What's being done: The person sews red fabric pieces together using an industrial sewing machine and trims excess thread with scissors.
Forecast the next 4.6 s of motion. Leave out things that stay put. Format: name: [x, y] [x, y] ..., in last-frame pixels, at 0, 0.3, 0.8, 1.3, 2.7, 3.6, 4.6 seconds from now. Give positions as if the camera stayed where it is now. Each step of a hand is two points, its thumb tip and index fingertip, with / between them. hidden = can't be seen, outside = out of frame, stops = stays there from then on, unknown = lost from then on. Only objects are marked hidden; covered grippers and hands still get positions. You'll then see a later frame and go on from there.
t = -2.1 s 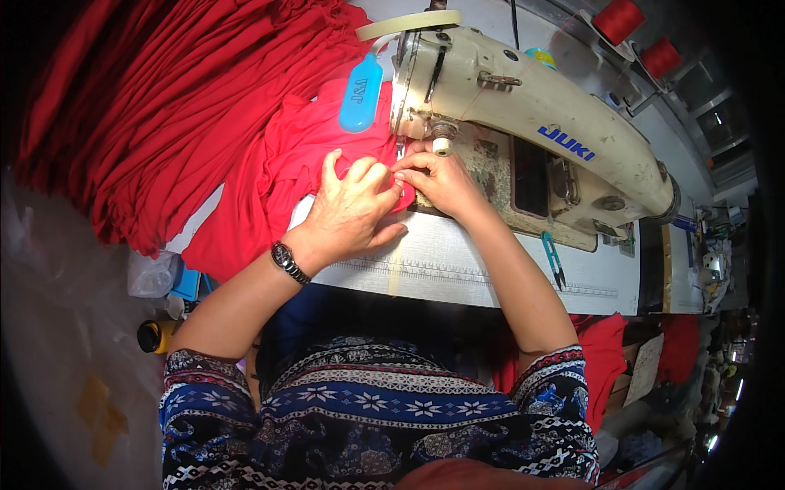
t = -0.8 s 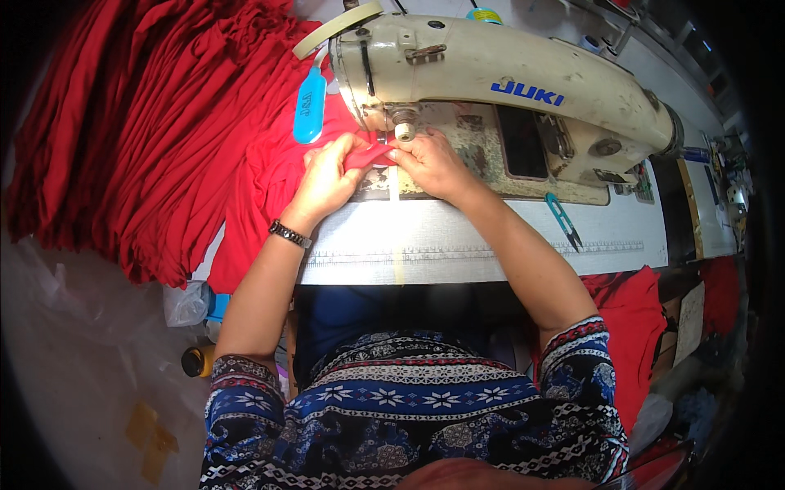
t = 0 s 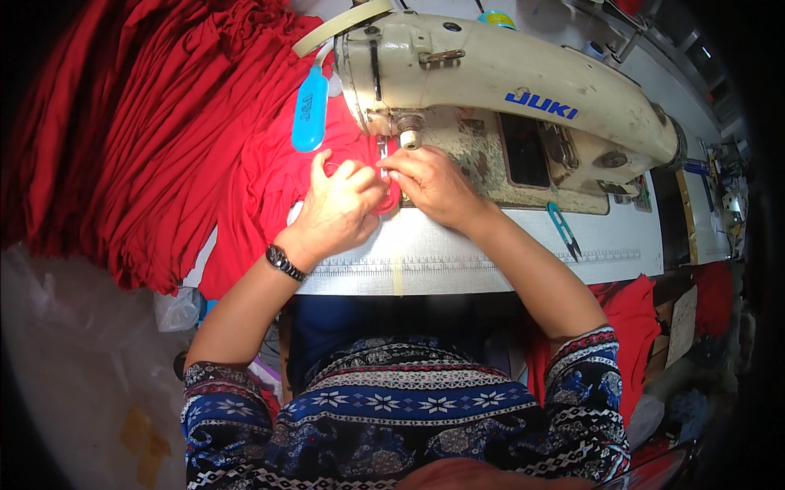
left hand: [372, 211]/[381, 186] [372, 231]/[375, 205] [376, 219]/[369, 173] [367, 196]/[364, 158] [362, 167]/[356, 164] [375, 214]/[384, 189] [376, 223]/[369, 174]
right hand: [394, 177]/[388, 170] [388, 207]/[392, 193] [388, 213]/[390, 194] [388, 214]/[389, 193] [387, 164]/[385, 155] [410, 195]/[397, 185] [405, 193]/[388, 183]

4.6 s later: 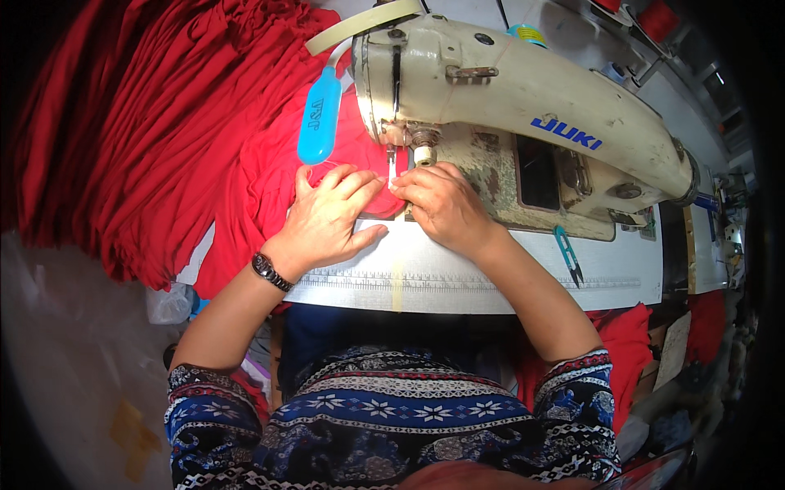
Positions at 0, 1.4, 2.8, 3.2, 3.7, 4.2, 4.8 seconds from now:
left hand: [380, 231]/[376, 180] [380, 217]/[387, 202] [384, 158]/[375, 164] [381, 161]/[375, 164] [387, 214]/[385, 209] [374, 202]/[376, 171] [372, 212]/[376, 174]
right hand: [412, 203]/[396, 192] [412, 208]/[404, 197] [407, 185]/[399, 173] [408, 182]/[397, 172] [401, 196]/[396, 184] [409, 202]/[401, 187] [409, 204]/[397, 186]

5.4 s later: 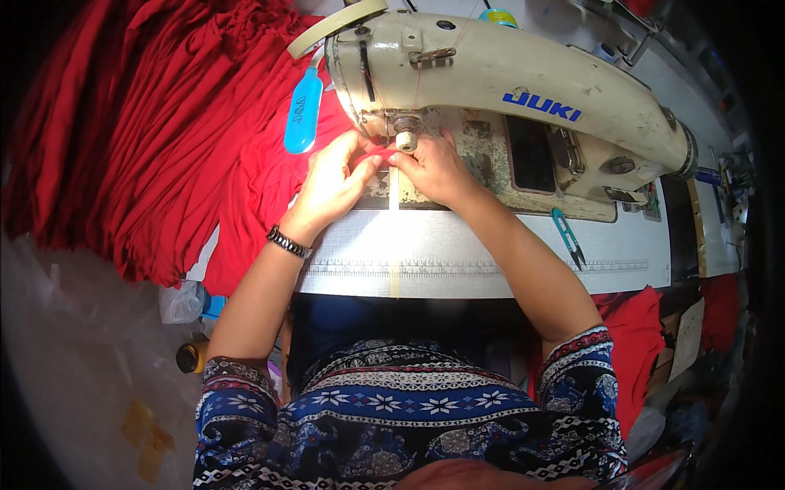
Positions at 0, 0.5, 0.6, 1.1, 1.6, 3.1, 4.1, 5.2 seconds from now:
teal thread snips: [568, 238] [568, 238] [568, 238] [568, 238] [568, 238] [568, 238] hidden [361, 183]
left hand: [379, 164]/[370, 161] [365, 161]/[369, 147] [360, 169]/[368, 156] [371, 203]/[386, 170] [383, 209]/[382, 182] [379, 211]/[380, 184] [562, 215]/[566, 207] [367, 189]/[364, 182]
right hand: [387, 157]/[389, 158] [393, 161]/[394, 155] [394, 179]/[391, 165] [400, 193]/[391, 183] [410, 182]/[393, 165] [407, 190]/[393, 177] stops

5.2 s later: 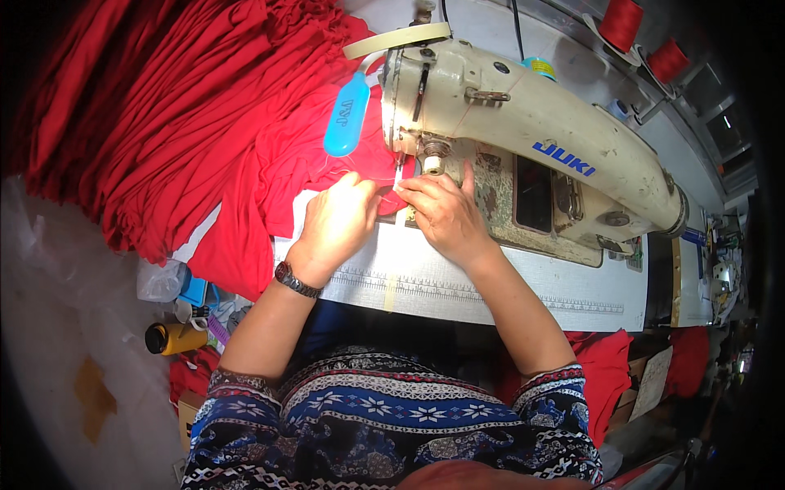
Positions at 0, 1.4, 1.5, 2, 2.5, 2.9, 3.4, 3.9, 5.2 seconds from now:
teal thread snips: [372, 194] [381, 192] [412, 210] [548, 269] [543, 264] stops
left hand: [375, 200]/[372, 192] [379, 203]/[383, 187] [413, 220]/[423, 201] [516, 271]/[533, 258] [389, 213]/[386, 173] [390, 222]/[381, 176] [388, 222]/[382, 172] [384, 216]/[385, 171] [384, 224]/[387, 185]

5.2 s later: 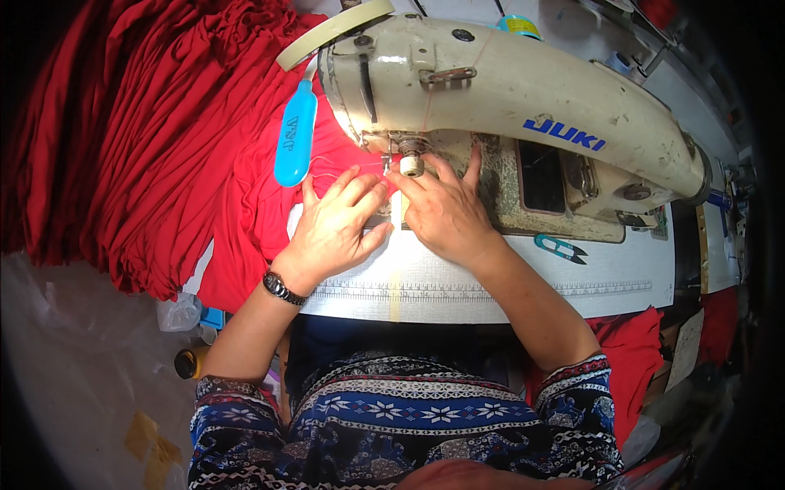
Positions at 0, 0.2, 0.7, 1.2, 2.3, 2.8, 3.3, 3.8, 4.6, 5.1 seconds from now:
left hand: [383, 227]/[380, 185] [385, 224]/[381, 181] [361, 211]/[365, 197] [368, 197]/[365, 192] [383, 208]/[383, 206] [370, 164]/[364, 167] [376, 177]/[369, 180] [378, 184]/[380, 181] [389, 227]/[393, 211] [381, 211]/[386, 178]
right hand: [412, 205]/[398, 176] [412, 204]/[399, 173] [415, 203]/[399, 179] [401, 203]/[397, 177] [399, 191]/[397, 188] [393, 186]/[392, 170] [389, 193]/[389, 176] [389, 193]/[389, 181] [394, 201]/[395, 185] [390, 223]/[395, 197]

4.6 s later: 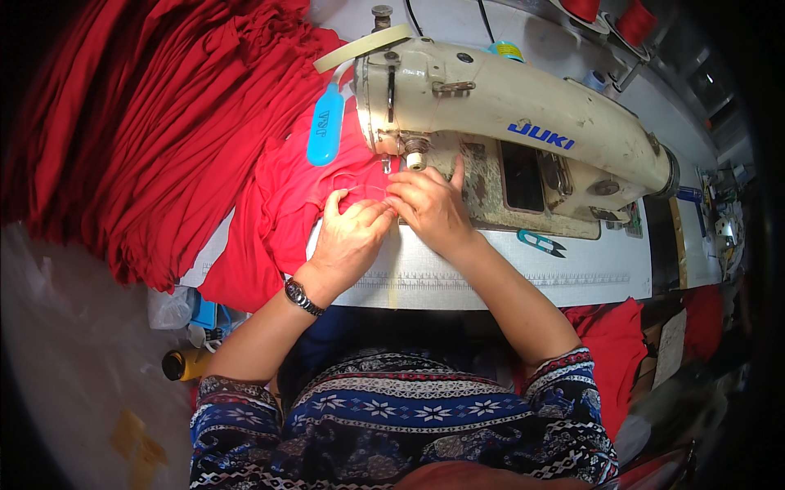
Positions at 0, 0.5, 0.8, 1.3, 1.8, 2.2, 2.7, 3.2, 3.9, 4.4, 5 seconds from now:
left hand: [385, 226]/[389, 211] [378, 211]/[384, 180] [379, 212]/[382, 181] [379, 215]/[382, 184] [376, 211]/[380, 181] [363, 219]/[376, 191] [363, 218]/[383, 184] [364, 216]/[385, 181] [365, 215]/[385, 183] [365, 224]/[373, 205] [381, 212]/[377, 203]
right hand: [390, 203]/[391, 188] [386, 222]/[391, 199] [385, 225]/[389, 197] [385, 225]/[389, 196] [385, 219]/[390, 193] [385, 219]/[390, 194] [451, 223]/[457, 210] [582, 234]/[601, 213] [560, 226]/[562, 209] [675, 141]/[671, 142] [471, 203]/[477, 182]

